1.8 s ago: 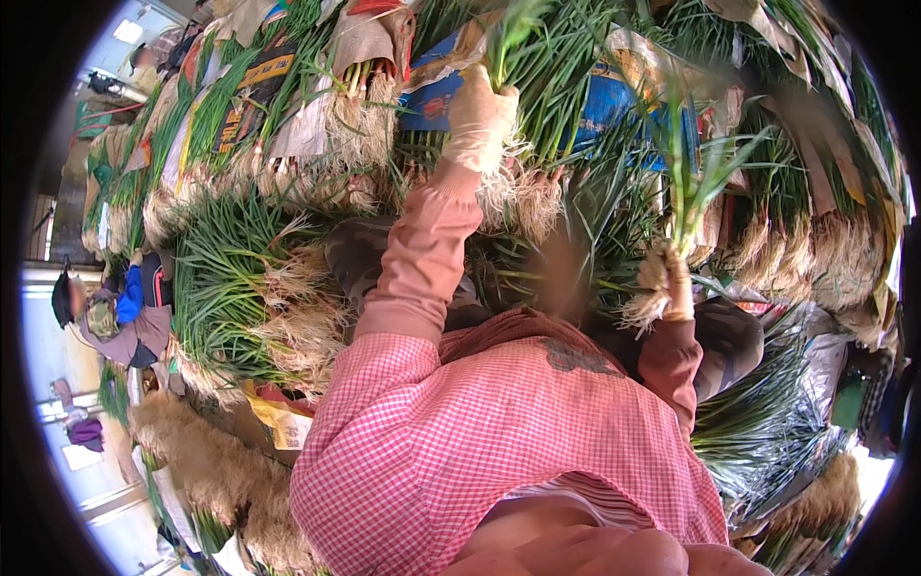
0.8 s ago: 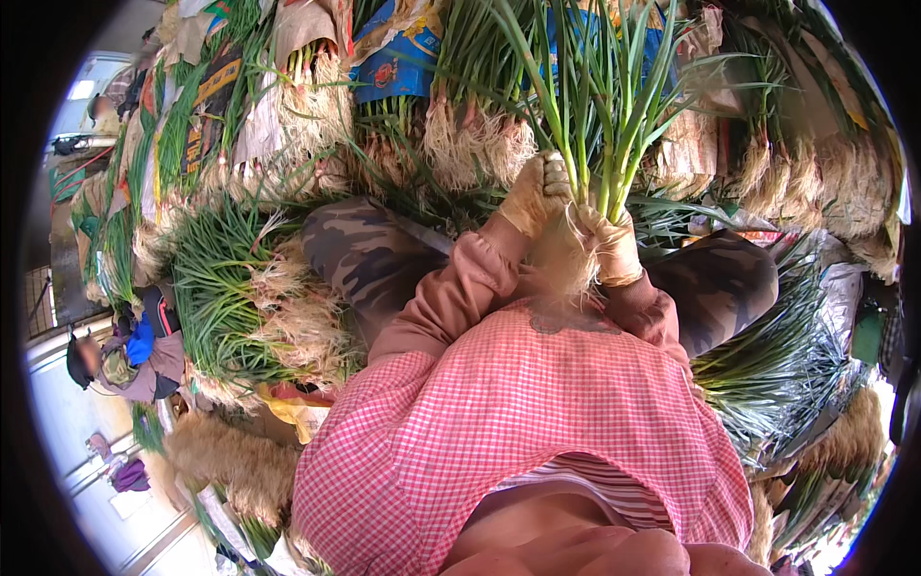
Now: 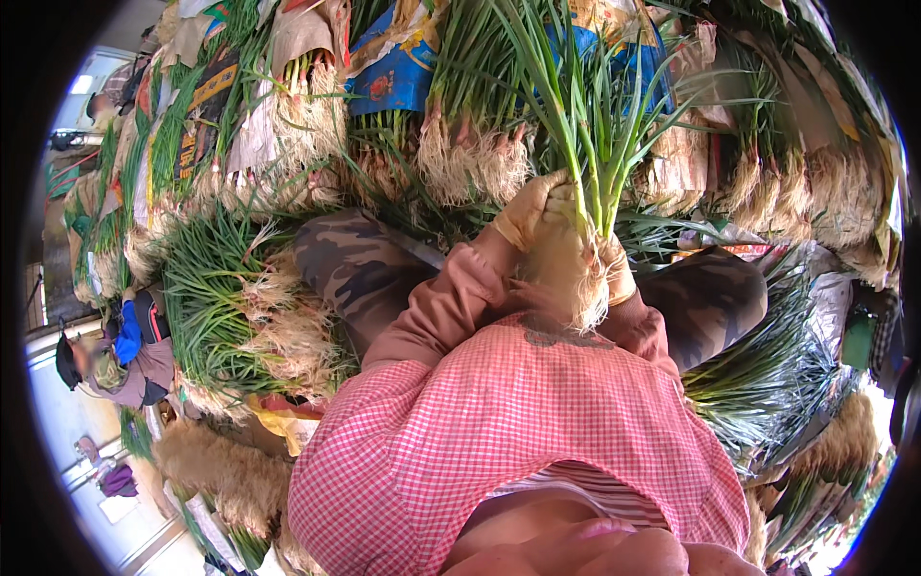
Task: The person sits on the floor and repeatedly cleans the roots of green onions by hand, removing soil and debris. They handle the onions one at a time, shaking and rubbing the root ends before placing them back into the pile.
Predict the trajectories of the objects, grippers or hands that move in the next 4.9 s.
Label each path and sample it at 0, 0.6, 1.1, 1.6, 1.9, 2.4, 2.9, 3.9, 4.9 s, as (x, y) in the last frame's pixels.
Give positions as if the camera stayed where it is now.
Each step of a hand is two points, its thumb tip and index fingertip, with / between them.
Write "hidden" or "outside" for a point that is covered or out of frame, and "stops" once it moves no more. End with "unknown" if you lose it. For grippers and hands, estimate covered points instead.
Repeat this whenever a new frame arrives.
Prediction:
bunch of green onions: (597, 194) (617, 197) (657, 156) (624, 186) (617, 193) (577, 185) (592, 190) (595, 180) (680, 176)
small handful of green onions: hidden (443, 91) (460, 71) (460, 70) (506, 119) hidden hidden hidden hidden
left hand: (568, 171)/(575, 177) (569, 219)/(552, 221) (458, 77)/(443, 80) (464, 95)/(444, 97) (510, 137)/(515, 141) (521, 162)/(536, 183) (497, 142)/(514, 150) (578, 237)/(560, 234) (512, 224)/(492, 218)
right hand: (604, 236)/(581, 229) (635, 237)/(613, 220) (658, 193)/(642, 182) (611, 217)/(595, 212) (597, 208)/(578, 207) (553, 218)/(548, 211) (576, 218)/(566, 207) (576, 215)/(574, 205) (670, 206)/(654, 200)

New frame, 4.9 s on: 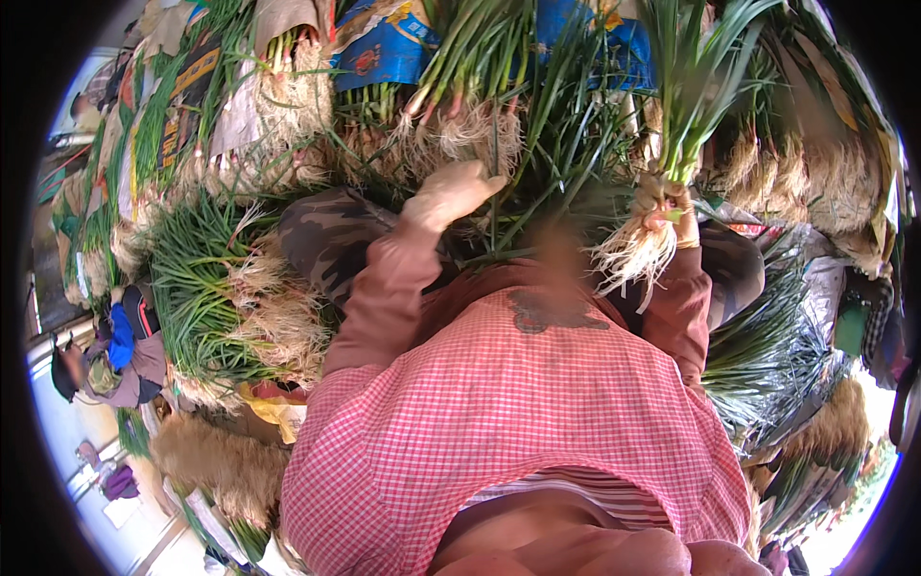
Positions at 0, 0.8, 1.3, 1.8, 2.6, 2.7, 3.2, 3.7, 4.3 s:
bunch of green onions: (679, 151) (628, 165) (603, 153) (590, 165) (646, 137) (643, 138) (625, 139) (619, 158) (621, 155)
small handful of green onions: hidden (443, 66) (446, 47) hidden hidden hidden hidden hidden hidden
small handful of green onions: hidden hidden hidden hidden hidden hidden hidden (438, 63) (470, 43)
left hand: (505, 198)/(483, 193) (557, 205)/(541, 195) (444, 75)/(434, 73) (541, 159)/(544, 170) (580, 217)/(596, 237) (525, 213)/(539, 239) (614, 185)/(620, 170) (578, 158)/(562, 153) (480, 75)/(475, 69)
right hand: (669, 181)/(651, 175) (631, 205)/(608, 181) (581, 194)/(578, 197) (588, 206)/(574, 191) (643, 162)/(632, 160) (638, 159)/(628, 161) (621, 156)/(602, 145) (597, 189)/(592, 177) (599, 195)/(591, 184)

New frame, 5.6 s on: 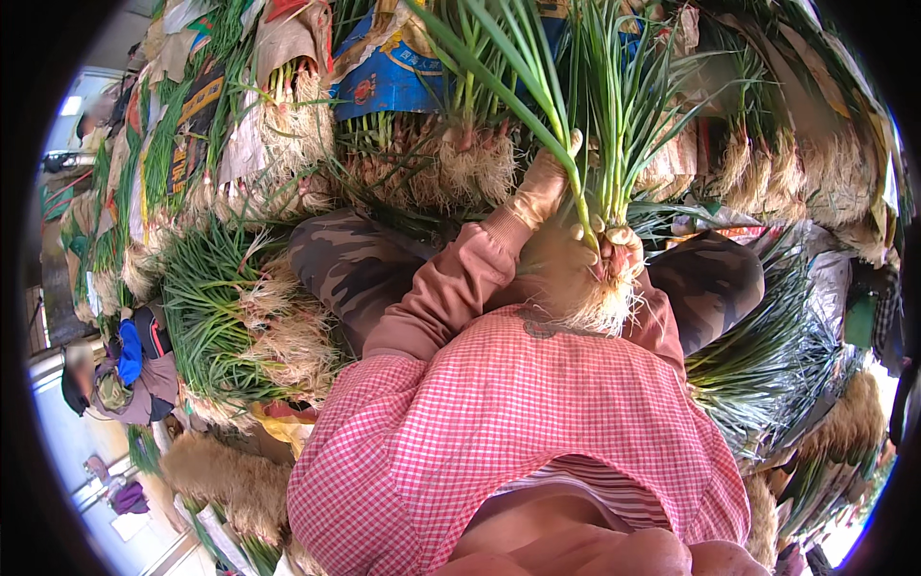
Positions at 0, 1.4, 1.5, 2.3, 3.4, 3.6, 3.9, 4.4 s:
bunch of green onions: (612, 187) (589, 173) (594, 178) (621, 187) (597, 177) (598, 170) (655, 170) (614, 179)
left hand: (577, 132)/(577, 149) (562, 173)/(574, 179) (561, 164)/(571, 178) (545, 172)/(536, 186) (567, 181)/(561, 180) (547, 167)/(534, 181) (544, 252)/(527, 233) (456, 213)/(458, 244)
right hand: (618, 236)/(602, 228) (606, 230)/(591, 222) (604, 229)/(590, 220) (619, 252)/(614, 243) (595, 221)/(583, 210) (609, 221)/(600, 212) (637, 220)/(626, 216) (633, 205)/(597, 187)

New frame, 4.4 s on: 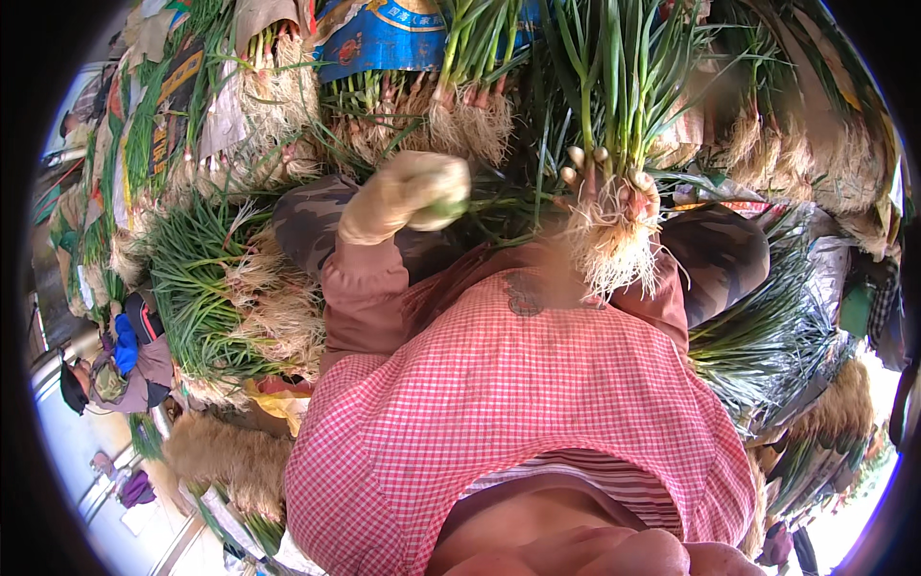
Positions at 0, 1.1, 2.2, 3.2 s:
small handful of green onions: hidden (478, 50) (478, 50) (476, 30)
left hand: (449, 178)/(452, 211) (583, 138)/(568, 150) (566, 194)/(546, 187) (486, 59)/(478, 49)
right hand: (641, 173)/(603, 152) (621, 194)/(598, 178) unknown

